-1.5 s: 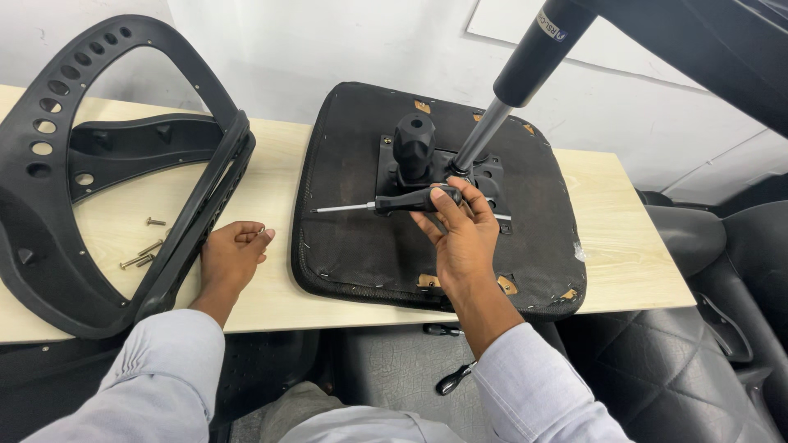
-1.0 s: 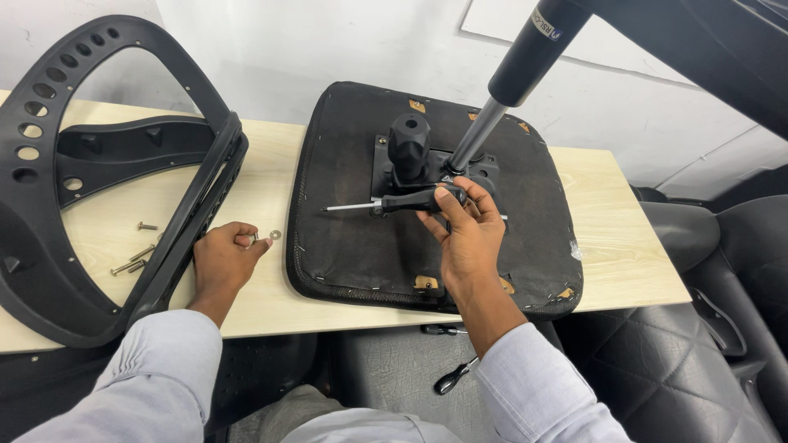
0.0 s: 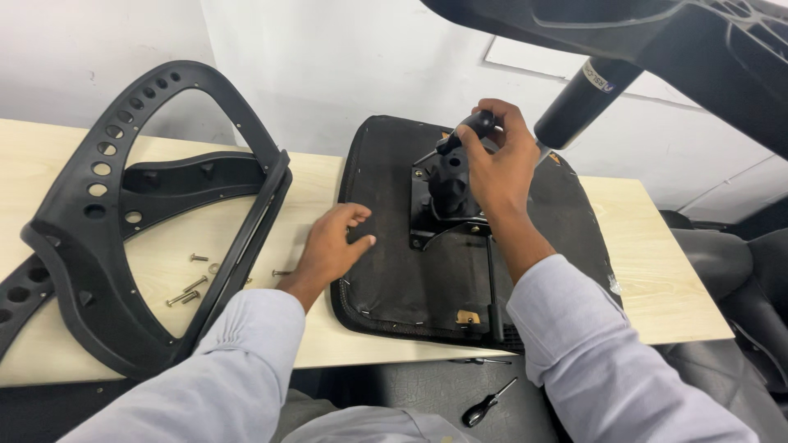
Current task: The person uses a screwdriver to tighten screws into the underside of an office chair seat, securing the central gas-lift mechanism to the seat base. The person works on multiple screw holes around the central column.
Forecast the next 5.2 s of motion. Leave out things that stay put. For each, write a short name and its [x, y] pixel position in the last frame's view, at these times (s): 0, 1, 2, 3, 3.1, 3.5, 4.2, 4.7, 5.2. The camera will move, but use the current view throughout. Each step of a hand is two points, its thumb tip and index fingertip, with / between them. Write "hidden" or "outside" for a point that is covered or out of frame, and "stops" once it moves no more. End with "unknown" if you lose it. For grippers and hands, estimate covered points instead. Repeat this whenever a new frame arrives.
black-handled screwdriver: [458, 135] [431, 118] [446, 120] [456, 117] [457, 119] [446, 117] [450, 117] stops
left hand: [372, 240]/[367, 213] [376, 261]/[384, 232] [371, 264]/[381, 234] [378, 262]/[387, 232] [378, 264]/[388, 232] [378, 267]/[388, 229] [379, 270]/[389, 235] [381, 270]/[393, 229] [379, 268]/[391, 228]
right hand: [461, 130]/[479, 108] [426, 109]/[442, 82] [456, 108]/[473, 72] [462, 90]/[461, 80] [464, 102]/[471, 65] [447, 95]/[468, 81] [451, 86]/[468, 65] [456, 85]/[472, 67] [459, 88]/[471, 75]

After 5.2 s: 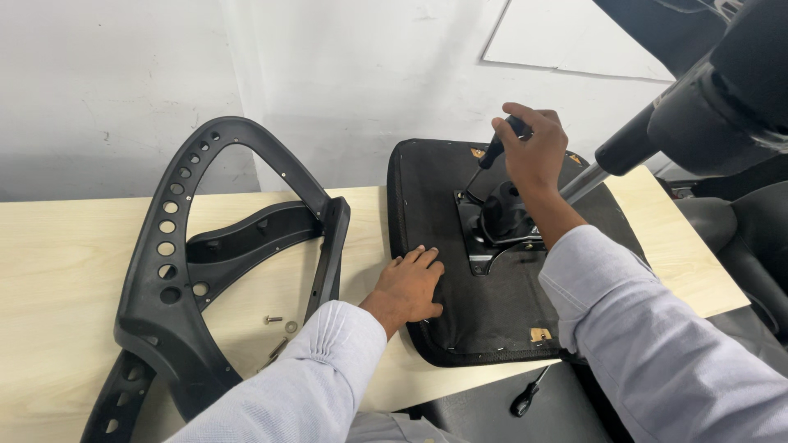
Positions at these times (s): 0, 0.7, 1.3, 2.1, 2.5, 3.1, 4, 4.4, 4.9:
black-handled screwdriver: [492, 153] [489, 156] [493, 157] [498, 158] [498, 157] [510, 162] [498, 160] [490, 161] [489, 162]
black star-shaped chair base: [726, 80] [726, 80] [763, 48] [762, 59] [763, 79] stops
left hand: [436, 313]/[439, 268] [446, 286]/[439, 251] [747, 160]/[679, 11] outside [487, 32]/[445, 20] [455, 239]/[447, 197] [441, 253]/[444, 205] [445, 262]/[447, 214] [449, 271]/[450, 218]
right hand: [500, 129]/[509, 114] [498, 130]/[507, 106] [485, 163]/[490, 137] [503, 141]/[503, 118] [502, 138]/[506, 116] [520, 144]/[524, 118] [505, 139]/[509, 119] [501, 139]/[505, 117] [492, 137]/[502, 121]

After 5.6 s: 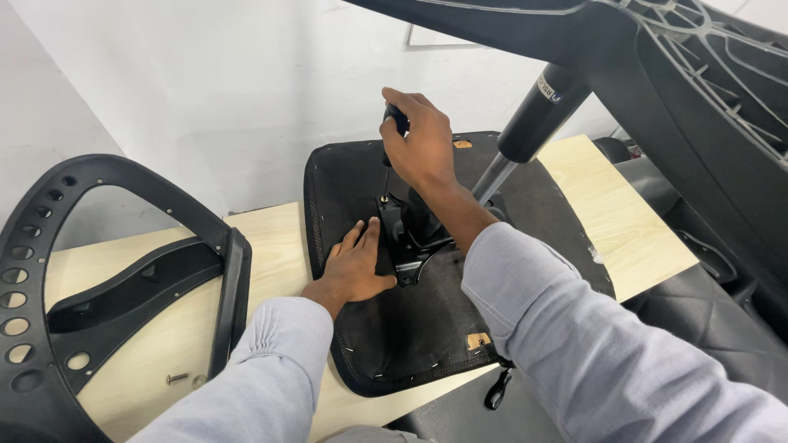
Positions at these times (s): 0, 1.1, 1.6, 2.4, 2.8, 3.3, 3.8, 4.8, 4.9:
black-handled screwdriver: [390, 150] [383, 143] [395, 145] [405, 148] [396, 147] [408, 153] stops
left hand: [392, 284]/[373, 220] [393, 279]/[374, 217] [401, 225]/[381, 172] [396, 237]/[383, 182] [395, 239]/[388, 189] [392, 242]/[383, 187] stops
right hand: [386, 116]/[384, 85] [374, 115]/[376, 91] [389, 121]/[399, 87] [389, 130]/[400, 103] [392, 132]/[391, 104] [413, 134]/[416, 98] [419, 121]/[420, 97] [416, 126]/[426, 94] [410, 129]/[423, 104]

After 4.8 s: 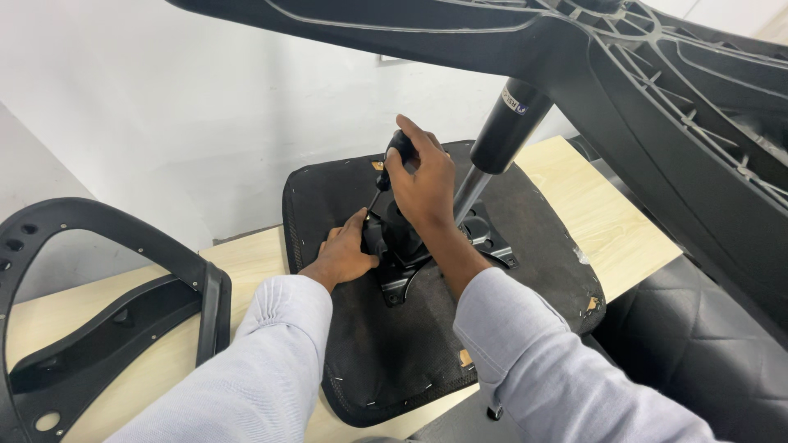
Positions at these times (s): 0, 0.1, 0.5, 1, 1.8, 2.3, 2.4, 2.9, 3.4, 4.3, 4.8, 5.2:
black-handled screwdriver: [387, 174] [387, 173] [383, 174] [374, 172] [378, 168] [379, 169] [378, 172] [369, 175] stops
left hand: [375, 264]/[361, 209] [376, 264]/[362, 209] [376, 264]/[360, 210] [375, 264]/[360, 209] [378, 259]/[359, 208] [383, 245]/[357, 207] [381, 247]/[357, 206] [376, 248]/[359, 207] stops
right hand: [390, 148]/[397, 116] [384, 151]/[395, 126] [381, 150]/[386, 125] [374, 145]/[378, 122] [381, 139]/[378, 113] [379, 140]/[379, 113] [371, 147]/[374, 123] [352, 157]/[361, 130] [363, 153]/[369, 126] [366, 148]/[365, 113] [369, 144]/[371, 111] [365, 151]/[370, 124]

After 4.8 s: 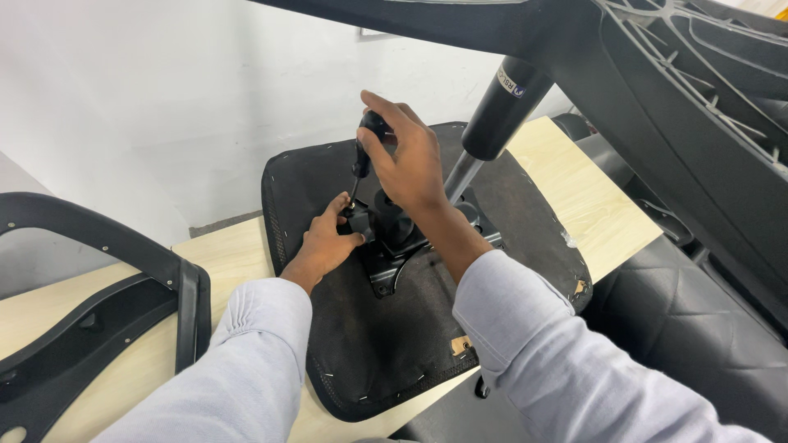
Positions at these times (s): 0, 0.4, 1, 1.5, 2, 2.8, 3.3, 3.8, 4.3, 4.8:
right hand: [360, 129]/[361, 93] [355, 137]/[359, 107] [344, 129]/[348, 96] [357, 130]/[358, 100] [350, 131]/[354, 100] [357, 138]/[364, 113] [362, 136]/[371, 105] [369, 129]/[375, 98] [361, 128]/[370, 101] [360, 129]/[364, 100]

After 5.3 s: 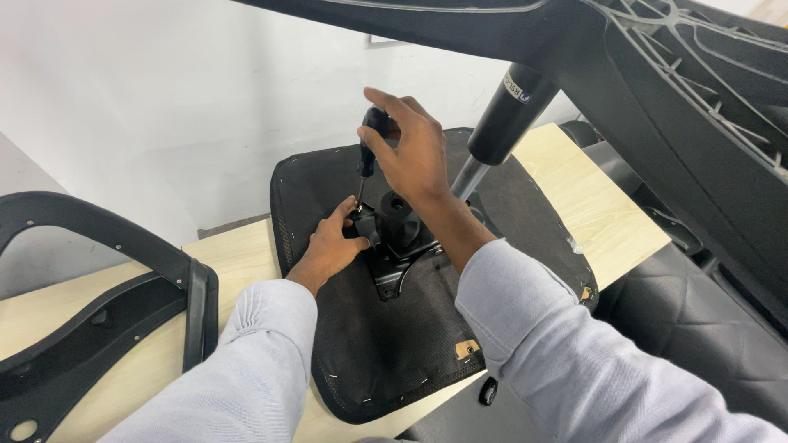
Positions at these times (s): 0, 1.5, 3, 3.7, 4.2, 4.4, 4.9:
right hand: [363, 129]/[366, 94] [367, 129]/[373, 89] [352, 126]/[360, 107] [344, 135]/[342, 107] [339, 135]/[339, 109] [348, 133]/[350, 113] [354, 136]/[356, 107]

